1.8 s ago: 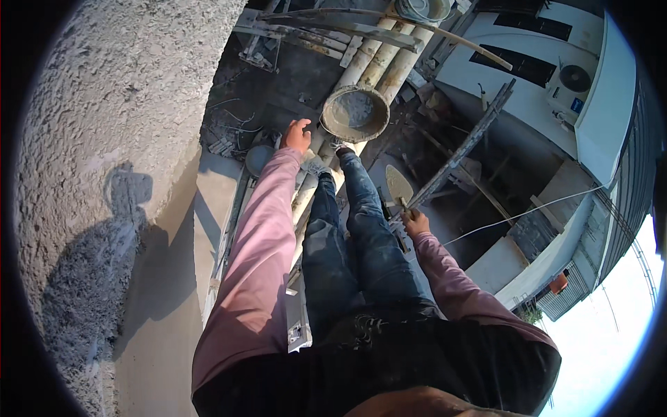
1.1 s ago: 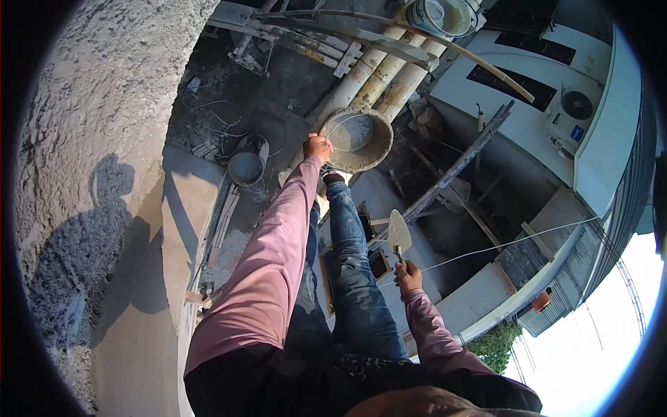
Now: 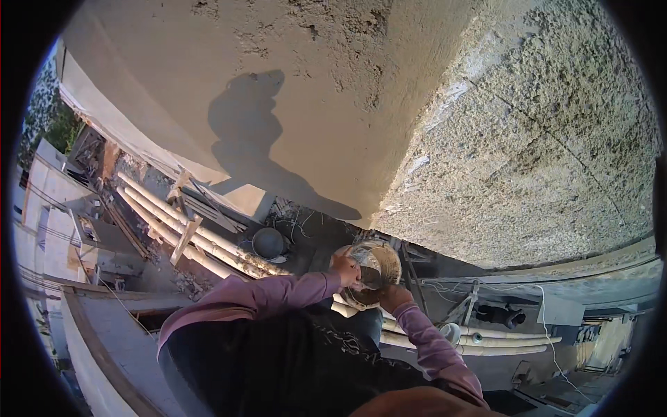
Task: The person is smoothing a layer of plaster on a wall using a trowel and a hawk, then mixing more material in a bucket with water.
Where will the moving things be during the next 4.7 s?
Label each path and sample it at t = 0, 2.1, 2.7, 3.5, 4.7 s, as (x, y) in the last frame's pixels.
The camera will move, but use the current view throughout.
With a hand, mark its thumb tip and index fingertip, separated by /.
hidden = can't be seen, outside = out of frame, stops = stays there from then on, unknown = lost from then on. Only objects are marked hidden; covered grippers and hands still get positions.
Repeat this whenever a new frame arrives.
black mortar bucket with wire handle: (368, 273) (326, 329) (334, 317) (324, 329) (291, 325)
wooden-handled pointed trowel: (373, 279) (382, 86) (362, 277) (401, 158) (342, 190)
left hand: (359, 274)/(354, 270) (321, 355)/(316, 352) (331, 331)/(328, 330) (325, 335)/(323, 334) (293, 336)/(291, 335)
right hand: (380, 292)/(383, 290) (434, 74)/(449, 87) (394, 282)/(395, 272) (467, 180)/(473, 178) (399, 215)/(406, 205)

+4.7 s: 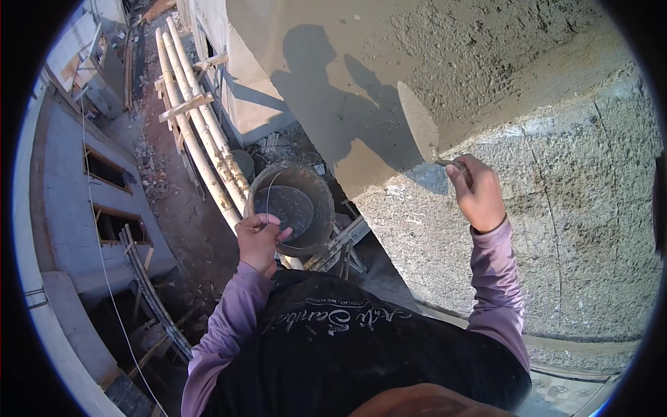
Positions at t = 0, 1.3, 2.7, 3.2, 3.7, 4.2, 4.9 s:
black mortar bucket with wire handle: (291, 208) (315, 214) (319, 214) (294, 220) (308, 218) (333, 237) (319, 237)
wooden-handled pointed trowel: (425, 131) (350, 213) (333, 216) outside (349, 210) (410, 197) (507, 108)
left hand: (276, 224)/(277, 222) (298, 227)/(300, 224) (299, 224)/(300, 221) (276, 231)/(276, 224) (292, 228)/(292, 227) (310, 247)/(311, 241) (304, 244)/(306, 241)
right hand: (451, 169)/(454, 169) (371, 224)/(378, 216) (351, 227)/(357, 222) (445, 8)/(437, 25) (373, 222)/(377, 217) (448, 225)/(456, 214) (538, 151)/(536, 156)

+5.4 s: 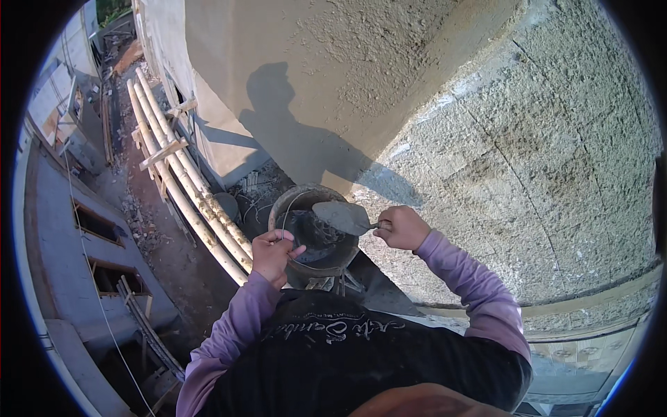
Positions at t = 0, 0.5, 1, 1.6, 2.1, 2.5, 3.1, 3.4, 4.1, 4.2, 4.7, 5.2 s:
black mortar bucket with wire handle: (313, 230) (274, 247) (239, 246) (231, 248) (255, 239) (277, 241) (273, 229) (242, 239) (277, 233) (281, 235) (267, 248) (288, 245)
wooden-handled pointed trowel: (349, 219) (434, 58) (372, 134) (465, 24) outside (346, 203) (295, 159) outside (288, 232) (291, 229) outside (330, 238)
left hand: (291, 241)/(291, 237) (261, 259)/(261, 255) (222, 263)/(221, 257) (217, 263)/(215, 257) (239, 254)/(236, 249) (268, 247)/(267, 243) (253, 245)/(252, 239) (228, 253)/(227, 249) (255, 247)/(255, 242) (256, 249)/(255, 243) (248, 258)/(248, 252) (272, 256)/(272, 251)
right hand: (378, 230)/(385, 224) (477, 65)/(476, 81) (399, 142)/(407, 143) (493, 44)/(502, 49) outside/(375, 12) (372, 215)/(377, 210) (336, 178)/(343, 166) outside (306, 242)/(309, 237) (319, 238)/(322, 231) (464, 14)/(450, 31) (349, 246)/(352, 241)

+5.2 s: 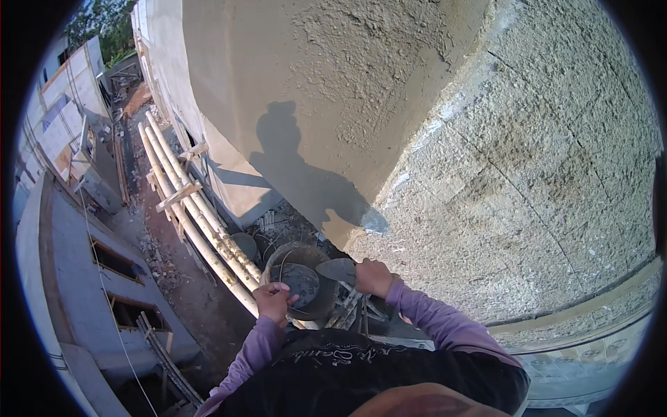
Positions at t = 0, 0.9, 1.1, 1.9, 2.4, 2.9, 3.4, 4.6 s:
black mortar bucket with wire handle: (300, 280) (245, 298) (222, 313) (247, 291) (256, 283) (258, 289) (293, 269) (231, 283)
wooden-handled pointed trowel: (341, 271) (456, 48) (412, 104) (453, 27) outside (373, 49) (304, 279) (249, 7)
left hand: (286, 291)/(285, 286) (233, 315)/(230, 309) (214, 326)/(209, 321) (232, 305)/(228, 299) (244, 297)/(240, 291) (249, 299)/(247, 295) (281, 272)/(283, 270) (221, 293)/(219, 289)
right hand: (360, 278)/(363, 273) (476, 61)/(475, 75) (435, 107)/(443, 114) (479, 22)/(495, 36) outside (379, 70)/(377, 85) (324, 283)/(327, 276) (281, 11)/(281, 23)

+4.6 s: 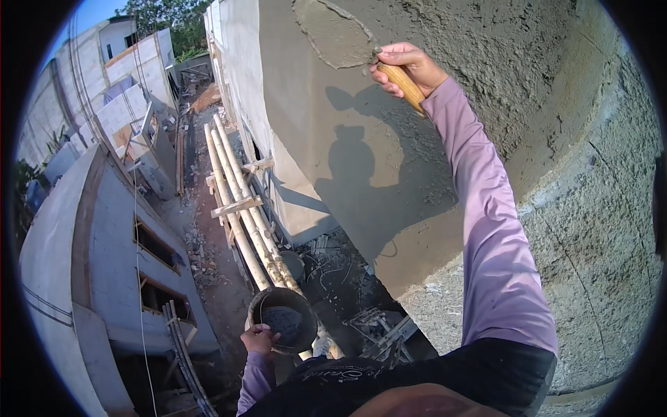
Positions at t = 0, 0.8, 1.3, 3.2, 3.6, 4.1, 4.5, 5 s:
black mortar bucket with wire handle: (282, 320) (332, 298) (294, 308) (338, 342) (347, 333) (288, 339) (297, 333) (328, 320)
wooden-handled pointed trowel: (352, 44) (352, 299) (334, 26) (377, 326) (374, 315) (536, 70) (482, 226) (570, 108)
left hand: (269, 328)/(269, 324) (308, 304)/(309, 300) (280, 315)/(280, 313) (323, 349)/(323, 348) (313, 344)/(311, 338) (270, 345)/(270, 341) (279, 341)/(278, 335) (309, 328)/(309, 323)
right hand: (390, 57)/(388, 71) (372, 309)/(378, 304) (368, 31)/(368, 48) (393, 338)/(396, 328) (400, 329)/(405, 318) (567, 124)/(555, 135) (507, 244)/(511, 251) (595, 113)/(605, 132)

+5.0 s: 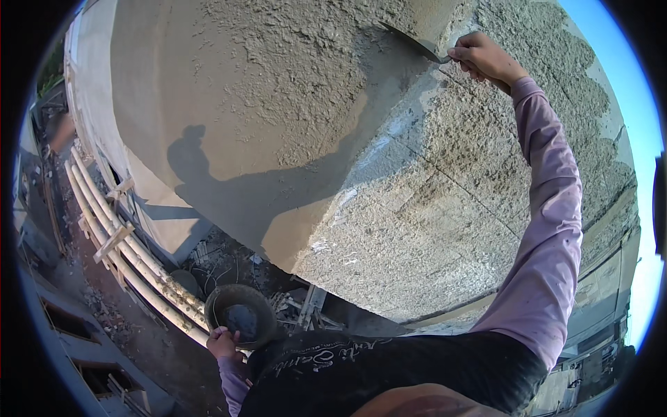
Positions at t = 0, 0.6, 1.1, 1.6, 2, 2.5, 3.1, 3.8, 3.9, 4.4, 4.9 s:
black mortar bucket with wire handle: (240, 316) (231, 318) (249, 326) (294, 315) (297, 304) (297, 306) (247, 307) (194, 344) (199, 345) (221, 325) (238, 292)
wooden-handled pointed trowel: (422, 47) outside (302, 284) (311, 305) (310, 301) (299, 309) (260, 269) (358, 92) (311, 170) (269, 287) (250, 298)
left hand: (227, 331)/(224, 326) (221, 329)/(220, 325) (242, 335)/(239, 330) (277, 324)/(277, 320) (296, 304)/(298, 303) (288, 303)/(292, 301) (230, 329)/(225, 323) (186, 357)/(184, 357) (191, 354)/(190, 358) (209, 325)/(205, 330) (212, 276)/(213, 296)
right hand: (450, 47)/(462, 62) outside (320, 289)/(325, 291) (330, 318)/(332, 311) (326, 305)/(326, 300) (312, 310)/(313, 306) (292, 271)/(294, 260) (353, 114)/(342, 121) (323, 188)/(319, 196) (291, 293)/(293, 286) (272, 291)/(271, 285)

